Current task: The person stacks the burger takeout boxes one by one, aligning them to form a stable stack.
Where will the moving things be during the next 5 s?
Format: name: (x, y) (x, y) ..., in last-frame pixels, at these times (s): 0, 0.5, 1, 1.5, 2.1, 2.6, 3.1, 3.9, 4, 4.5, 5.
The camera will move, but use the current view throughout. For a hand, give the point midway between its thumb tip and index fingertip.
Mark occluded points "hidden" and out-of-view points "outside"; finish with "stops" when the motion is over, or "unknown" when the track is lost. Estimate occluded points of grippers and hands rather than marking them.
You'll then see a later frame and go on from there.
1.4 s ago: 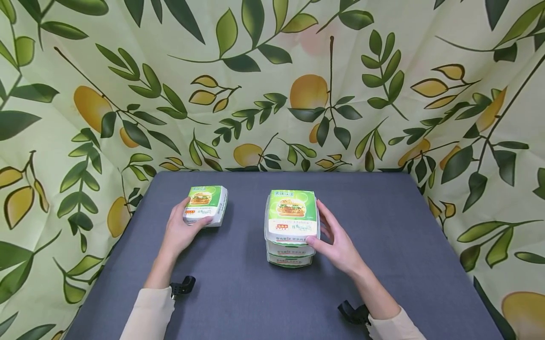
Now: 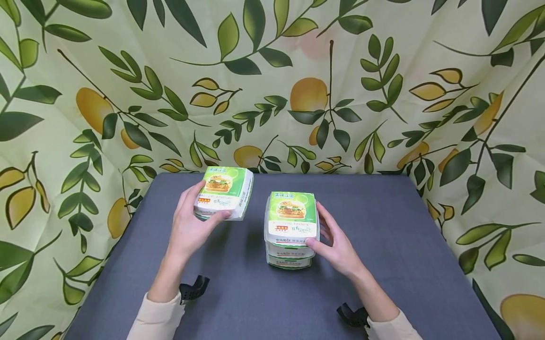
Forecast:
green and white burger box: (225, 193) (235, 186) (252, 187) (264, 192) (275, 194) (283, 196) (286, 198) (288, 198) (288, 198) (291, 199) (293, 200)
left hand: (216, 197) (228, 191) (245, 192) (257, 196) (267, 197) (273, 200) (276, 204) stops

